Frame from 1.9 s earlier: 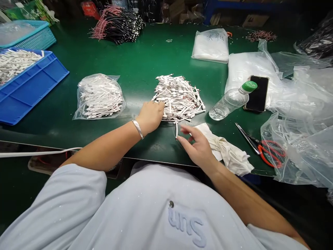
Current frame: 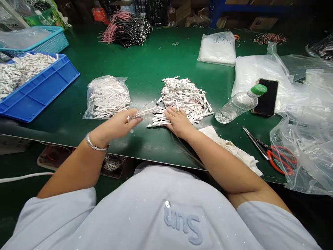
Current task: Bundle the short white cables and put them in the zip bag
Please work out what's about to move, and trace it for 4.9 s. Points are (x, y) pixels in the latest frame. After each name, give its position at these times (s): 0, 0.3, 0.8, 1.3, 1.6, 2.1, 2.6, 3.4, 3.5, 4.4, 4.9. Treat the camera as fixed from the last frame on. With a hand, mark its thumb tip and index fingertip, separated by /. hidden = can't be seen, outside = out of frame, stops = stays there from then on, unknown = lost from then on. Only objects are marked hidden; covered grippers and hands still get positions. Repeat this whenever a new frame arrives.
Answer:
bunch of short white cables: (144, 112) (171, 119) (177, 131) (180, 132) (175, 137) (173, 136) (175, 133) (178, 132) (178, 131) (179, 129) (179, 128)
left hand: (142, 119)/(136, 124) (173, 128)/(170, 129) (192, 129)/(191, 137) (193, 136)/(193, 141) (192, 132)/(193, 139) (183, 130)/(188, 124) (178, 124)/(185, 121) (179, 121)/(184, 117) (179, 121)/(184, 118) (178, 119)/(184, 115) (176, 117)/(183, 113)
right hand: (164, 124)/(162, 112) (170, 130)/(176, 93) (176, 145)/(175, 121) (173, 147)/(172, 135) (172, 149)/(166, 144) (170, 142)/(166, 150) (181, 142)/(181, 145) (181, 133)/(180, 137) (179, 132)/(180, 135) (175, 138)/(176, 143) (178, 141)/(177, 146)

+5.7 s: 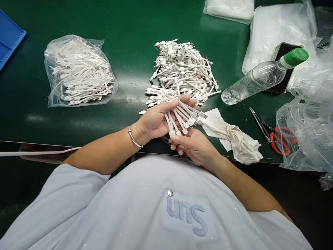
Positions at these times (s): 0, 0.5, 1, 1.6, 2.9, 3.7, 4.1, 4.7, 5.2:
bunch of short white cables: (182, 117) (181, 118) (190, 140) (188, 128) (186, 131) hidden hidden (84, 96) (91, 86)
left hand: (179, 101)/(189, 99) (179, 101)/(189, 99) (194, 167)/(213, 115) (182, 103)/(191, 108) (194, 125)/(194, 111) (185, 144)/(191, 137) (149, 141)/(163, 132) (68, 102)/(79, 102) (89, 93)/(88, 85)
right hand: (170, 136)/(170, 137) (174, 152)/(171, 156) (182, 143)/(177, 145) (180, 143)/(173, 134) (177, 148)/(170, 144) (170, 137)/(186, 145) (150, 146)/(167, 149) (143, 145)/(143, 142) (147, 149)/(146, 148)

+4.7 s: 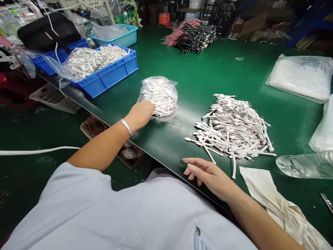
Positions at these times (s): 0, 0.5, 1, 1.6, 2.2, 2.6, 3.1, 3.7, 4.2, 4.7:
bunch of short white cables: (156, 110) (161, 105) hidden hidden hidden hidden hidden hidden hidden hidden
bunch of short white cables: hidden hidden hidden hidden (219, 129) (226, 133) (225, 137) (238, 143) (233, 151) (233, 162)
left hand: (147, 110)/(150, 112) (158, 108)/(159, 103) (205, 141)/(214, 135) (210, 127)/(207, 128) (215, 129)/(212, 128) (221, 134)/(212, 132) (220, 140)/(212, 140) (243, 153)/(235, 152) (246, 158)/(242, 158) (257, 157)/(248, 155)
right hand: (187, 165)/(181, 162) (188, 170)/(183, 169) (199, 182)/(192, 181) (206, 173)/(199, 170) (207, 147)/(207, 141) (226, 140)/(229, 138) (226, 145)/(223, 131) (265, 152)/(266, 129) (233, 158)/(235, 128) (237, 164)/(218, 159)

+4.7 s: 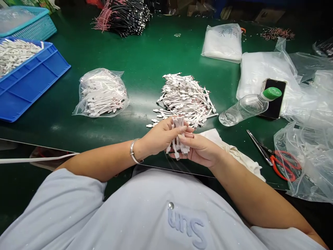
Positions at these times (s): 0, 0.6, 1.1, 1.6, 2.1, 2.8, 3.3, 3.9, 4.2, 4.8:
bunch of short white cables: (178, 138) (179, 136) (179, 135) (179, 135) (174, 135) (174, 133) stops
left hand: (191, 126)/(189, 127) (178, 136)/(187, 121) (183, 134)/(187, 121) (184, 134)/(189, 122) (177, 125)/(180, 120) (177, 123)/(180, 118) stops
right hand: (178, 139)/(169, 140) (175, 141)/(171, 147) (173, 147)/(172, 148) (173, 147)/(171, 151) (182, 142)/(180, 146) (178, 147)/(178, 142) (181, 142)/(181, 143) (183, 139)/(182, 143) (184, 142)/(178, 137) (185, 139)/(181, 137)

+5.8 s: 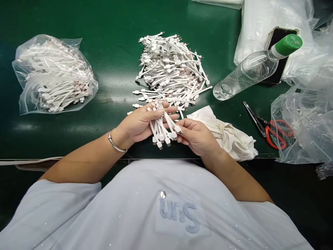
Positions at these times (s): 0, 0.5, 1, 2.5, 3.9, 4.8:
bunch of short white cables: (162, 126) (159, 122) (159, 125) (164, 119) (161, 116) (158, 119)
single short white cable: (171, 122) (171, 116) (177, 120) (286, 107) (304, 114) hidden
left hand: (167, 112)/(168, 106) (161, 106)/(162, 98) (168, 113)/(168, 107) (196, 85)/(189, 85) (170, 109)/(168, 97) (165, 109)/(165, 100)
right hand: (174, 126)/(175, 131) (180, 124)/(174, 121) (180, 127)/(177, 124) (286, 122)/(277, 126) (313, 122)/(307, 122) outside

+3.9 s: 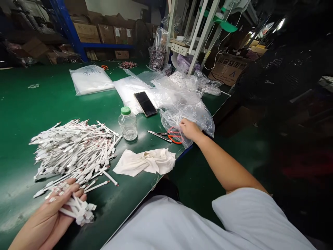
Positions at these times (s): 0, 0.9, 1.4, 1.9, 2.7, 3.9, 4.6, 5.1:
bunch of short white cables: (74, 205) (75, 209) (76, 208) (65, 211) (69, 209) (68, 210) (64, 208) (62, 209)
left hand: (84, 189)/(75, 181) (79, 192)/(75, 184) (78, 191)/(77, 182) (66, 191)/(62, 186) (62, 192)/(62, 188) (62, 194)/(59, 192) (55, 195)/(53, 192) (53, 196)/(49, 194)
right hand: (181, 124)/(181, 125) (181, 114)/(180, 111) unknown

